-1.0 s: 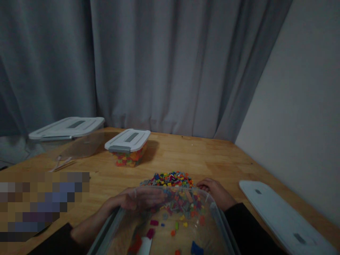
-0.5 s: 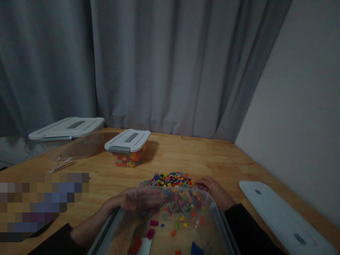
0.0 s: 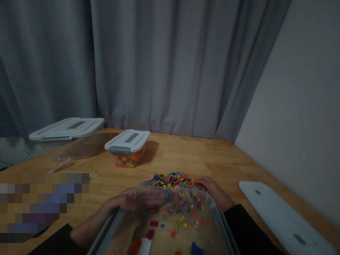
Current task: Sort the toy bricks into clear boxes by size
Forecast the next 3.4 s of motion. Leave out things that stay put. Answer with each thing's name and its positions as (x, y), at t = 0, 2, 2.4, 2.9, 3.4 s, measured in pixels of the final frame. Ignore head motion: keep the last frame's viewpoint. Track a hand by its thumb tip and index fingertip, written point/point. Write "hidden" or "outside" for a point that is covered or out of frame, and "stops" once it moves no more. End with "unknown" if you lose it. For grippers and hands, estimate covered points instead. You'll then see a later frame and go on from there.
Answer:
left hand: (138, 208)/(158, 195) (129, 212)/(159, 194) (135, 209)/(159, 194) unknown
right hand: (198, 192)/(193, 186) (197, 201)/(187, 193) (199, 181)/(194, 173) unknown

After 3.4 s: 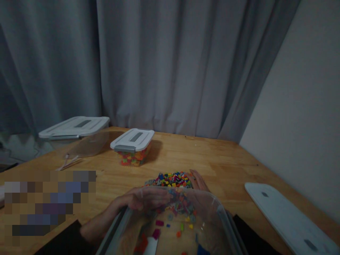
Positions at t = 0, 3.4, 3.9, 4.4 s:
right hand: (189, 189)/(187, 175) (205, 204)/(201, 198) (205, 202)/(201, 199) (206, 186)/(205, 183)

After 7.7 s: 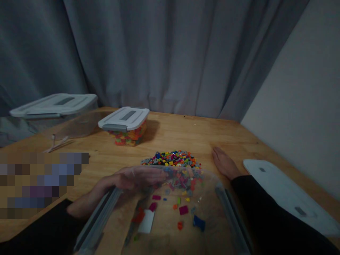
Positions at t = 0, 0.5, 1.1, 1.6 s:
right hand: (213, 153)/(212, 149) (193, 166)/(188, 156) (197, 167)/(192, 163) (199, 166)/(194, 163)

